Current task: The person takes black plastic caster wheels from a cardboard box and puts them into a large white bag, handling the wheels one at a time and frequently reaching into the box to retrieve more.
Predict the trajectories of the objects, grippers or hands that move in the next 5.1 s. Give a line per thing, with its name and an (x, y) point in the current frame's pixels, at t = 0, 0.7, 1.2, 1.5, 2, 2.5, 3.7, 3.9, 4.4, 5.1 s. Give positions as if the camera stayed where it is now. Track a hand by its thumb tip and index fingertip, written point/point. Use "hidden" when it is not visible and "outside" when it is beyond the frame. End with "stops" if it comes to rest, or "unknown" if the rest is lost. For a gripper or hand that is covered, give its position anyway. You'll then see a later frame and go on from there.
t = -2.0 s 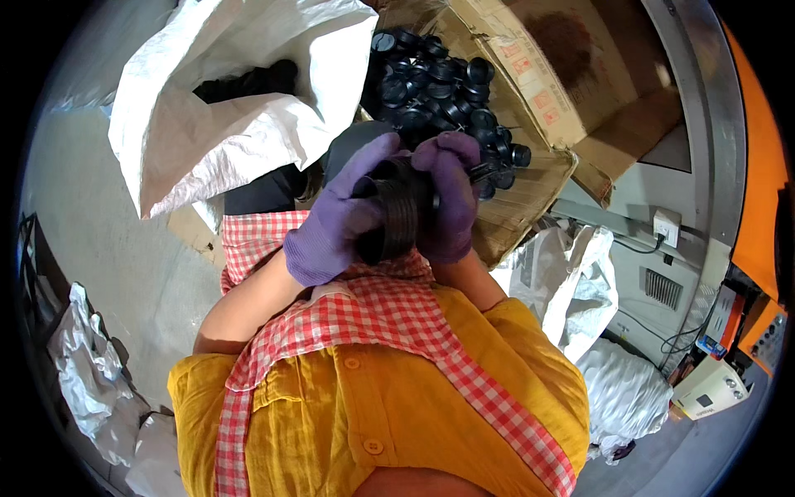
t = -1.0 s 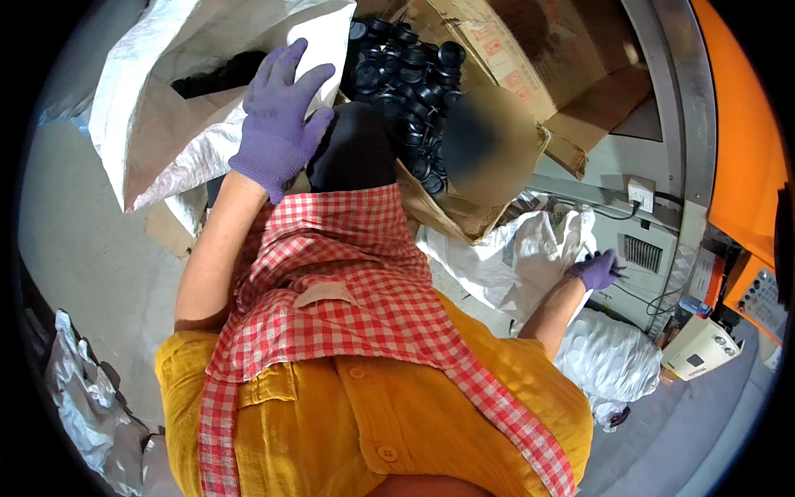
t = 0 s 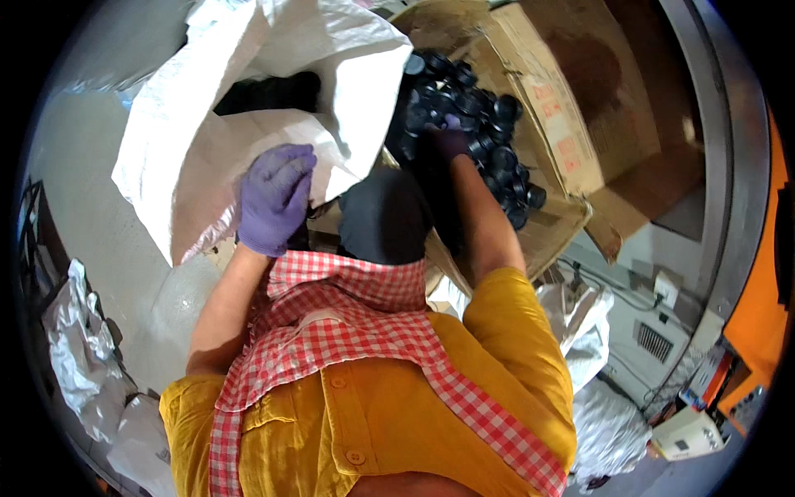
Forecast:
black plastic wheel: hidden (428, 134) (379, 231) (398, 255) (323, 224) (409, 193) hidden hidden hidden hidden
black plastic wheel: hidden hidden hidden hidden hidden hidden (449, 154) (460, 145) (369, 294) (400, 345)
left hand: (305, 175)/(311, 159) (322, 175)/(321, 151) (380, 239)/(390, 187) (376, 288)/(401, 249) (311, 225)/(334, 183) (398, 217)/(424, 186) (374, 176)/(372, 128) (439, 222)/(436, 162) (372, 274)/(387, 255) (353, 318)/(377, 294)
right hand: (427, 126)/(446, 116) (451, 168)/(464, 148) (435, 267)/(466, 221) (399, 295)/(400, 276) (492, 266)/(452, 271) (441, 129)/(435, 111) (494, 148)/(495, 135) (490, 210)/(496, 183) (418, 290)/(402, 263) (430, 378)/(407, 345)

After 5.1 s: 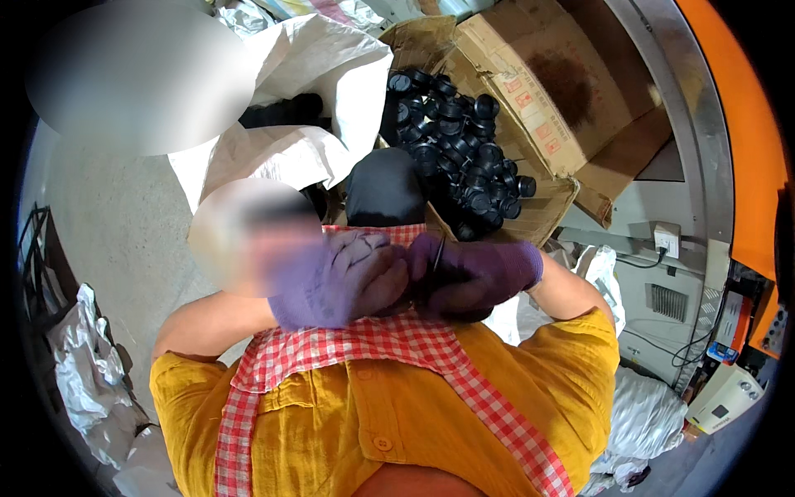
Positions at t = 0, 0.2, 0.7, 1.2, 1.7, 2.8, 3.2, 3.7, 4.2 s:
black plastic wheel: (407, 283) (270, 230) (403, 156) hidden hidden hidden hidden hidden hidden
black plastic wheel: hidden hidden hidden hidden hidden (434, 149) (358, 133) (373, 234) (388, 221)
left hand: (362, 270)/(381, 238) (295, 249)/(309, 211) (391, 167)/(402, 118) (349, 170)/(344, 131) (342, 173)/(347, 154) (429, 180)/(423, 119) (378, 195)/(383, 157) (362, 242)/(369, 218) (388, 247)/(395, 221)
right hand: (441, 309)/(414, 278) (495, 229)/(472, 208) (437, 109)/(438, 100) (382, 129)/(383, 131) (383, 140)/(384, 140) (460, 161)/(457, 146) (414, 173)/(405, 140) (404, 243)/(404, 234) (427, 243)/(430, 229)

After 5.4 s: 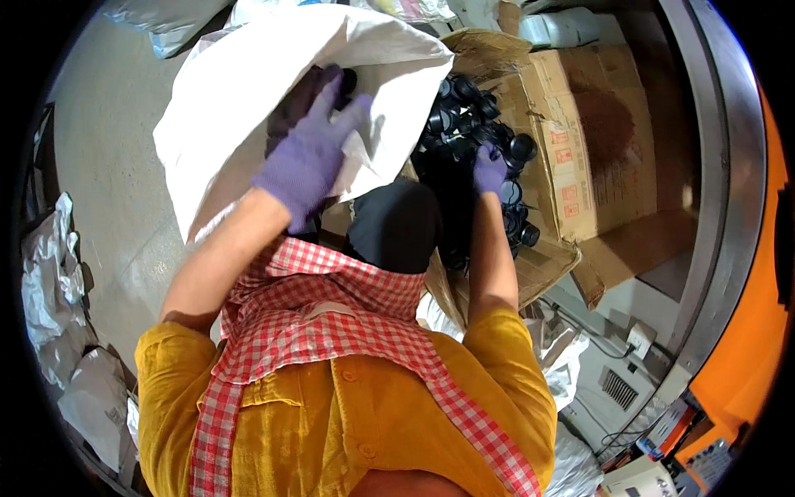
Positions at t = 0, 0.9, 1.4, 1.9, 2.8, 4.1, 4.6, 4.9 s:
black plastic wheel: hidden hidden (479, 149) (364, 304) (413, 292) hidden hidden hidden
black plastic wheel: hidden hidden hidden hidden hidden hidden (410, 210) (373, 290)
left hand: (342, 157)/(363, 105) (357, 187)/(365, 174) (360, 183)/(370, 171) (378, 300)/(406, 263) (415, 303)/(446, 253) (341, 152)/(347, 135) (404, 216)/(425, 169) (366, 294)/(402, 271)
right hand: (481, 147)/(487, 141) (413, 162)/(420, 155) (501, 166)/(502, 165) (398, 323)/(396, 297) (451, 261)/(450, 243) (451, 149)/(455, 148) (465, 263)/(477, 243) (408, 294)/(404, 276)

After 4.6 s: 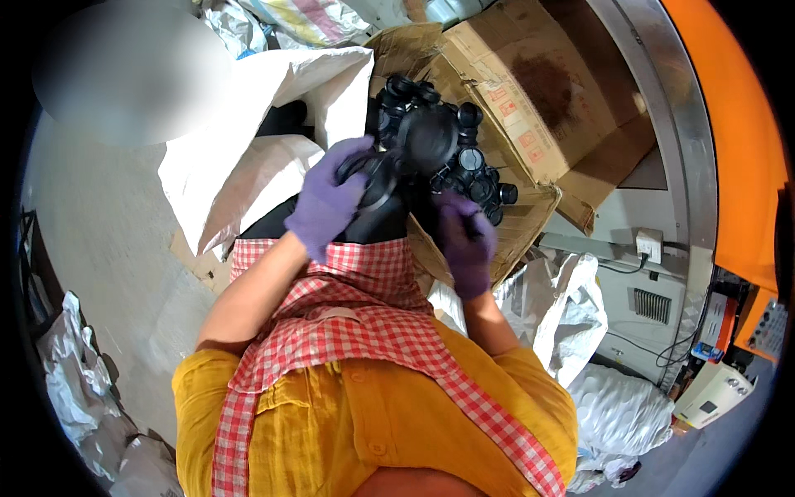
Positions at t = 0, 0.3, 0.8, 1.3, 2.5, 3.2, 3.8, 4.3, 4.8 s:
black plastic wheel: (369, 181) (361, 261) (385, 252) (361, 178) hidden hidden hidden hidden hidden
black plastic wheel: hidden hidden hidden hidden (364, 145) (203, 222) (390, 189) hidden hidden
left hand: (365, 187)/(369, 144) (355, 264)/(380, 235) (388, 250)/(413, 206) (328, 177)/(349, 131) (364, 151)/(360, 117) (216, 243)/(224, 200) (383, 210)/(410, 188) (344, 153)/(341, 117) (356, 145)/(356, 117)
right hand: (436, 213)/(439, 191) (395, 257)/(383, 238) (466, 249)/(448, 246) (434, 123)/(436, 113) (416, 171)/(419, 146) (467, 296)/(460, 287) (458, 125)/(462, 125) (409, 100)/(418, 104) (419, 106)/(419, 109)

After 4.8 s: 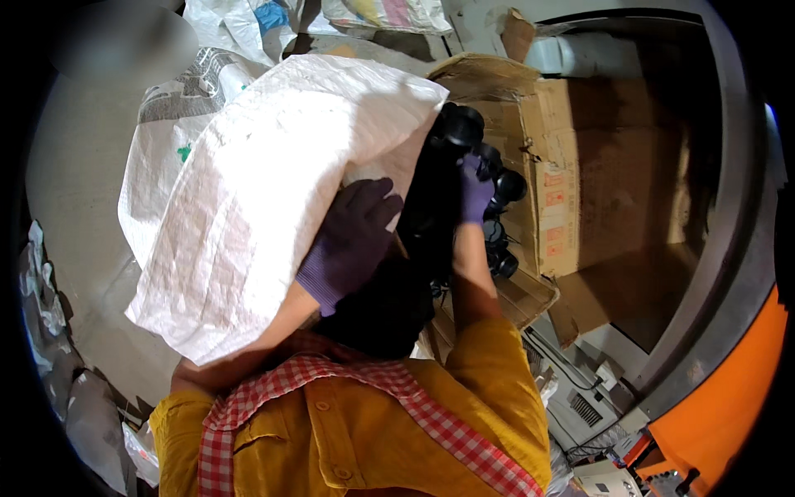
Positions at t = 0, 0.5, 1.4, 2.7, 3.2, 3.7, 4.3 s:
black plastic wheel: (461, 130) (352, 313) (360, 448) hidden hidden hidden hidden
black plastic wheel: hidden hidden hidden hidden hidden (501, 306) (370, 395)
left hand: (383, 235)/(397, 199) (358, 322)/(374, 283) (354, 457)/(377, 432) (330, 224)/(337, 204) (343, 233)/(349, 215) (465, 334)/(481, 283) (366, 418)/(383, 392)
right hand: (468, 157)/(465, 156) (464, 370)/(487, 341) (396, 456)/(401, 444) (452, 280)/(469, 271) (466, 280)/(465, 280) (497, 351)/(499, 339) (384, 394)/(396, 383)

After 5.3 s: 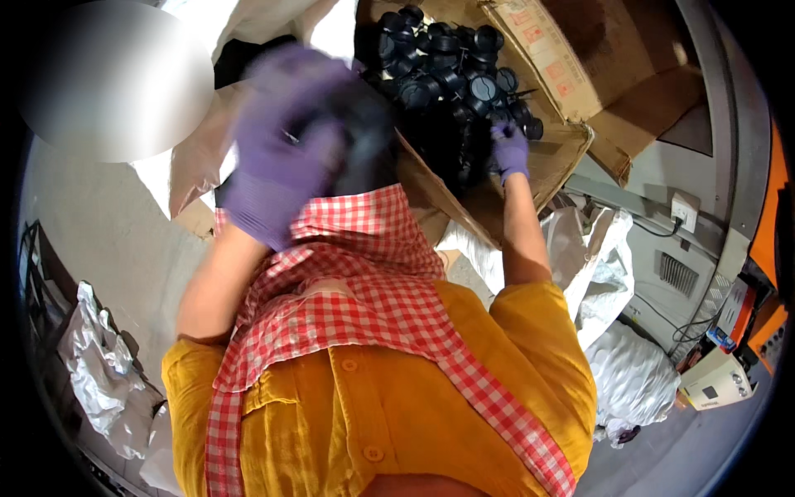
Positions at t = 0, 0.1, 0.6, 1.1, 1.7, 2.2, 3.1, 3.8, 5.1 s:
black plastic wheel: (325, 124) (255, 58) hidden hidden hidden hidden hidden hidden hidden
black plastic wheel: hidden hidden (450, 145) (372, 205) (388, 280) (399, 198) hidden hidden hidden
left hand: (317, 128)/(352, 74) (257, 84)/(260, 31) (426, 186)/(436, 130) (363, 195)/(389, 156) (355, 282)/(387, 264) (366, 199)/(392, 157) (305, 120)/(304, 62) (374, 240)/(391, 215) (307, 108)/(298, 56)
right hand: (496, 129)/(492, 123) (456, 153)/(457, 147) (466, 156)/(463, 149) (436, 219)/(434, 192) (412, 308)/(402, 285) (460, 174)/(460, 146) (416, 115)/(414, 109) (405, 262)/(398, 235) (448, 126)/(448, 118)

